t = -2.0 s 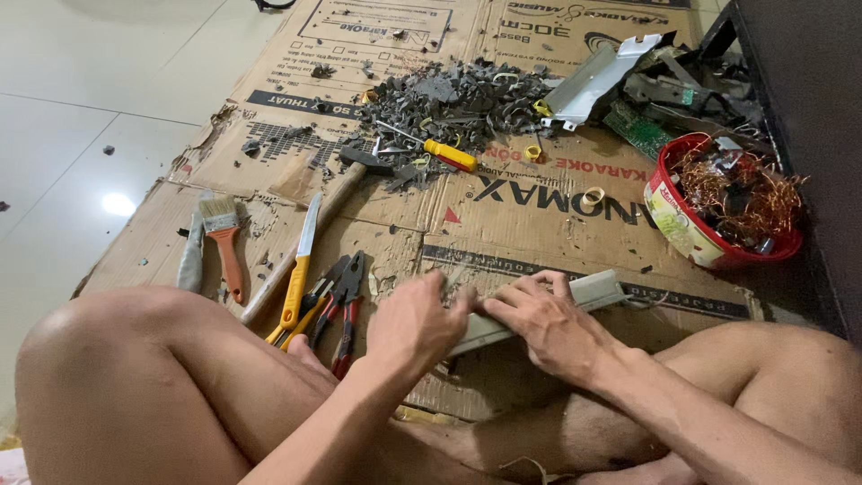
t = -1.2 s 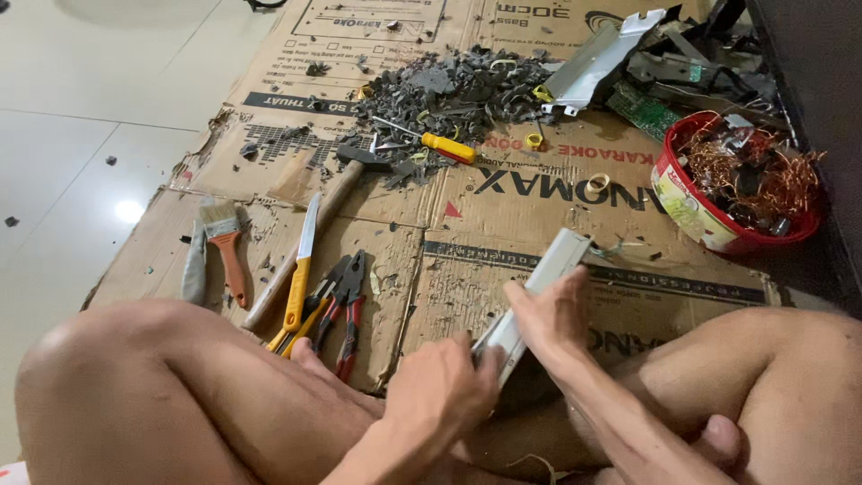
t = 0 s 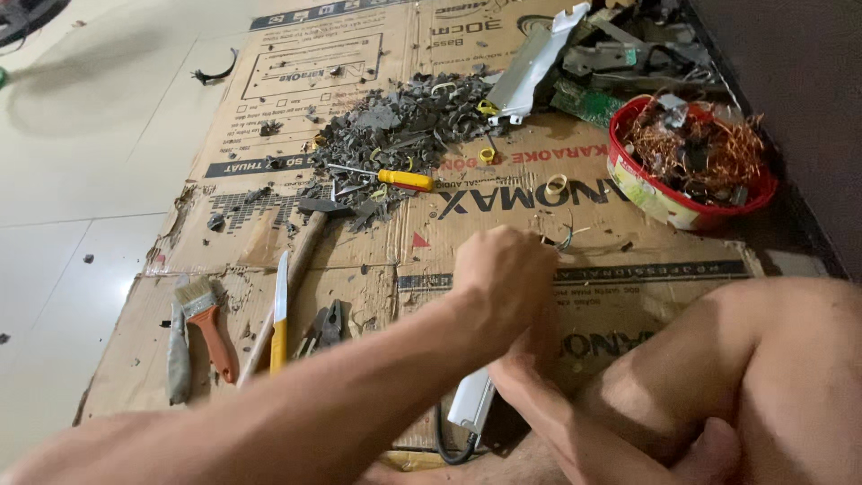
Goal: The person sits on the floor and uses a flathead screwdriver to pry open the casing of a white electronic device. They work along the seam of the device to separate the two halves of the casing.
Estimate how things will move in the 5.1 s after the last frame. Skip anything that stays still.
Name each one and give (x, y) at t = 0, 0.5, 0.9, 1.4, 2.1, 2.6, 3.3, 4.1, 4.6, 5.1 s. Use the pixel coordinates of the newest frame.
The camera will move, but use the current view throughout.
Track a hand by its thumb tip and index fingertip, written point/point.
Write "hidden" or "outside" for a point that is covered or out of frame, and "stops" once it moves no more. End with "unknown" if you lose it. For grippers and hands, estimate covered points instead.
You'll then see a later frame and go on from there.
long white electronic device: (488, 364) (486, 353) (492, 351) (494, 352) (492, 346) (493, 344) (496, 342) (477, 321) (518, 298) (516, 292)
flathead screwdriver with amber handle: hidden hidden hidden hidden hidden hidden hidden (392, 271) (325, 456) (384, 444)
left hand: (529, 283)/(510, 290) (510, 278)/(499, 284) (545, 282)/(511, 301) (535, 285)/(503, 290) (508, 264)/(505, 283) (513, 278)/(495, 295) (510, 267)/(507, 280) (426, 269)/(429, 283) (345, 375)/(336, 366) (343, 374)/(329, 362)
right hand: (486, 304)/(530, 289) (486, 312)/(523, 287) (487, 317)/(514, 289) (481, 316)/(523, 294) (494, 306)/(535, 280) (497, 313)/(527, 290) (497, 311)/(529, 283) (436, 305)/(455, 268) (474, 307)/(481, 259) (479, 295)/(499, 264)

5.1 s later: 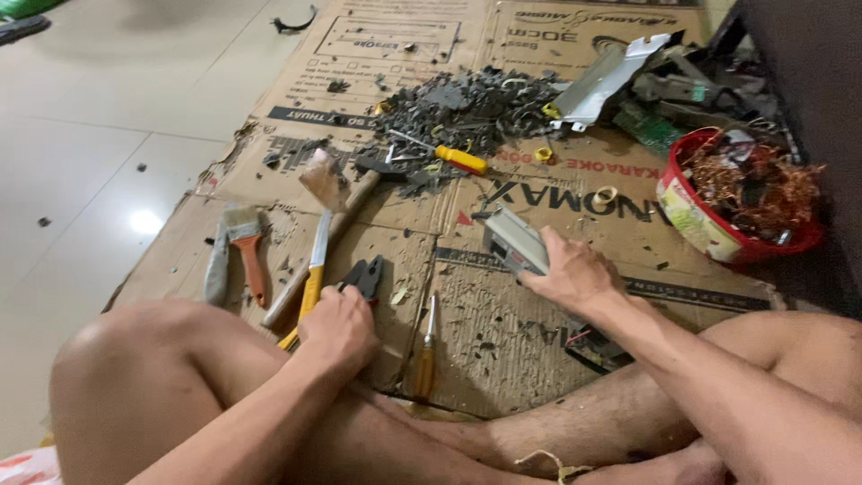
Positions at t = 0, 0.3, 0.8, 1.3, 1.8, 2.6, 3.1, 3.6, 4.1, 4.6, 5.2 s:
long white electronic device: (550, 279) (549, 276) (531, 289) (530, 286) (531, 289) (537, 289) (532, 285) (533, 287) (534, 284) (538, 287) (553, 296)
flathead screwdriver with amber handle: (427, 348) (427, 348) (427, 348) (427, 348) (427, 348) (427, 348) (427, 348) (427, 348) (427, 348) (427, 348) (439, 328)
red and black pliers: (360, 288) (374, 286) (424, 283) (429, 279) (428, 279) (437, 283) (431, 292) (437, 286) (433, 284) (376, 299) (363, 309)
left hand: (367, 323)/(354, 310) (366, 319)/(346, 315) (401, 317)/(399, 305) (402, 321)/(397, 291) (404, 321)/(394, 291) (435, 317)/(417, 307) (425, 327)/(410, 313) (435, 310)/(418, 302) (419, 318)/(407, 279) (409, 322)/(395, 276) (424, 349)/(413, 341)
right hand: (514, 274)/(537, 251) (524, 285)/(546, 268) (507, 309)/(528, 282) (506, 302)/(528, 290) (508, 308)/(529, 289) (506, 303)/(536, 289) (510, 301)/(531, 288) (507, 300)/(531, 286) (508, 300)/(530, 275) (519, 309)/(547, 286) (561, 334)/(588, 306)

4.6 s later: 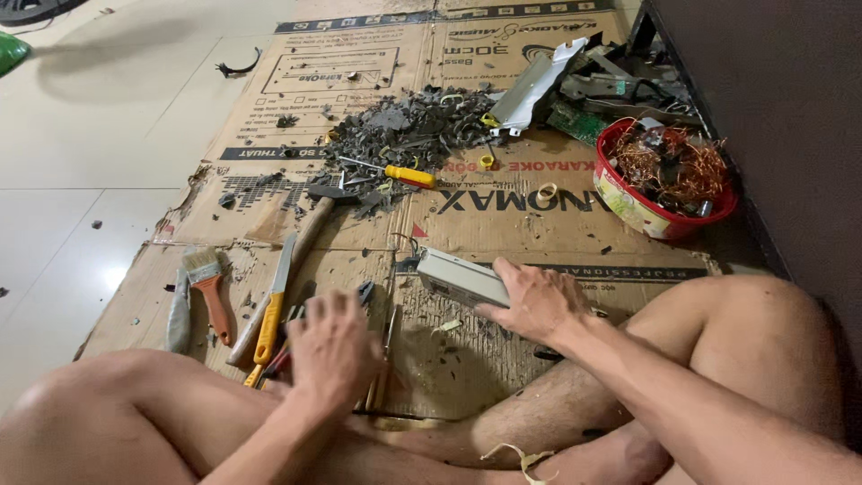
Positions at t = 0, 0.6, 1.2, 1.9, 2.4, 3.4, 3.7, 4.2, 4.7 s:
long white electronic device: (490, 286) (504, 292) (488, 289) (507, 309) (502, 308) (516, 318) (522, 335) (520, 332) (523, 328)
flathead screwdriver with amber handle: (384, 361) (386, 338) (352, 318) (374, 332) (359, 328) (406, 440) outside outside (449, 482)
left hand: (368, 338)/(349, 295) (391, 363)/(380, 357) (389, 330)/(384, 319) (401, 339)/(394, 351) (399, 339)/(400, 346) (412, 379)/(416, 388) (416, 413)/(418, 414) (426, 405)/(432, 399) (431, 412)/(429, 422)
right hand: (475, 310)/(498, 284) (516, 328)/(538, 297) (464, 314)/(474, 282) (502, 334)/(487, 307) (505, 332)/(474, 305) (435, 348)/(449, 313) (436, 378)/(460, 340) (440, 374)/(459, 342) (450, 368)/(452, 324)

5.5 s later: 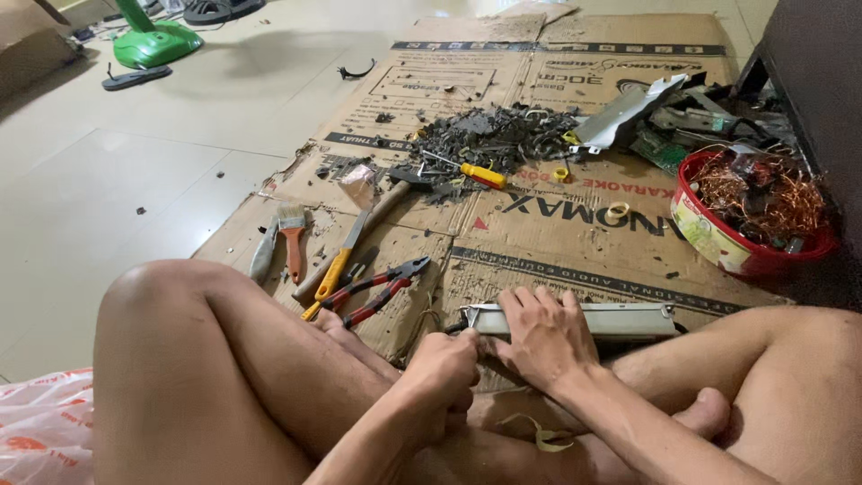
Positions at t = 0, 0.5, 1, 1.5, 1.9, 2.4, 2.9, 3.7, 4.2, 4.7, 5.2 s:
left hand: (470, 329)/(466, 353) (473, 327)/(476, 358) (483, 346)/(464, 365) (454, 370)/(456, 369) (486, 339)/(476, 376) (478, 337)/(464, 359) (470, 345)/(460, 364) (459, 367)/(458, 366) (471, 358)/(465, 367) (480, 328)/(481, 366) (473, 337)/(464, 365)
right hand: (488, 345)/(504, 308) (470, 339)/(504, 311) (468, 342)/(504, 316) (505, 343)/(528, 312) (507, 338)/(528, 306) (504, 338)/(524, 296) (503, 335)/(526, 300) (501, 340)/(526, 302) (504, 337)/(529, 307) (508, 338)/(526, 304) (502, 338)/(529, 300)

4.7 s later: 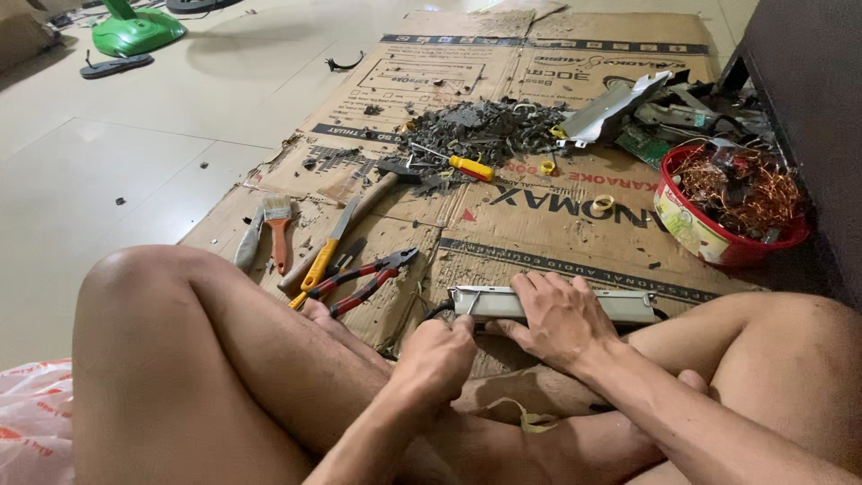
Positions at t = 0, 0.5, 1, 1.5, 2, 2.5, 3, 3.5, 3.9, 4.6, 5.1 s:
flathead screwdriver with amber handle: (469, 311) (459, 312) (462, 314) (474, 314) (481, 313) (468, 306) (480, 319) (479, 309) (486, 313) (487, 313) (503, 316)
left hand: (467, 314)/(468, 353) (461, 323)/(451, 351) (458, 325)/(453, 348) (464, 336)/(462, 357) (479, 321)/(464, 357) (474, 316)/(471, 360) (481, 331)/(464, 359) (496, 331)/(484, 366) (489, 321)/(475, 349) (491, 320)/(472, 353) (509, 320)/(487, 349)
right hand: (495, 327)/(514, 293) (490, 326)/(516, 288) (494, 325)/(514, 289) (488, 324)/(515, 292) (512, 326)/(522, 299) (494, 321)/(522, 297) (498, 326)/(518, 297) (494, 322)/(519, 294) (501, 326)/(521, 297) (498, 323)/(521, 296) (515, 329)/(522, 299)

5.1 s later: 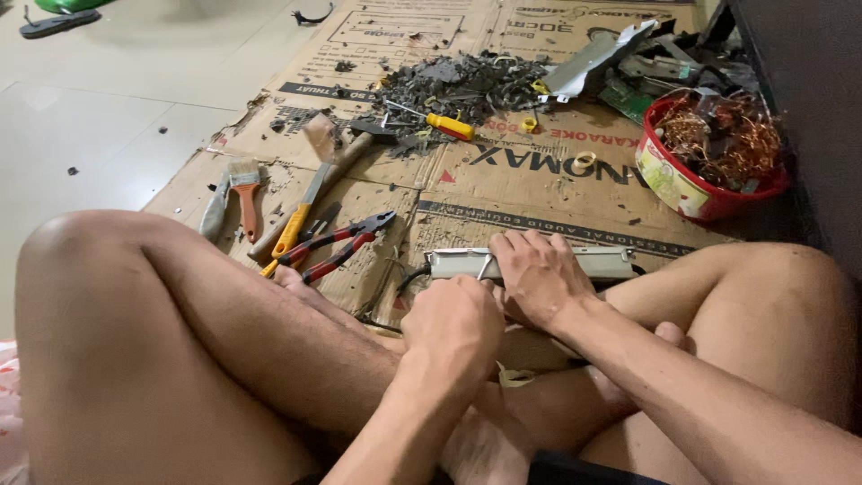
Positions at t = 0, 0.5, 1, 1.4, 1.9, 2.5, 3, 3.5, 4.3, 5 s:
long white electronic device: (531, 264) (529, 264) (532, 263) (531, 262) (531, 263) (531, 265) (529, 258) (501, 263) stops
flathead screwdriver with amber handle: (481, 273) (472, 277) (471, 271) (478, 274) (477, 274) (487, 274) (459, 270) (455, 270) (476, 267) (484, 271)
left hand: (487, 277)/(466, 308) (481, 284)/(456, 316) (479, 281)/(462, 312) (485, 286)/(463, 313) (482, 281)/(471, 318) (488, 282)/(482, 316) (461, 276)/(446, 309) (454, 274)/(442, 310) (485, 279)/(478, 320) (491, 282)/(473, 319)
right hand: (495, 288)/(501, 257) (464, 287)/(496, 253) (477, 285)/(499, 257) (486, 284)/(500, 255) (493, 283)/(505, 256) (507, 273)/(506, 253) (492, 282)/(508, 245) (483, 280)/(502, 256) (483, 284)/(504, 255) (493, 280)/(507, 254)

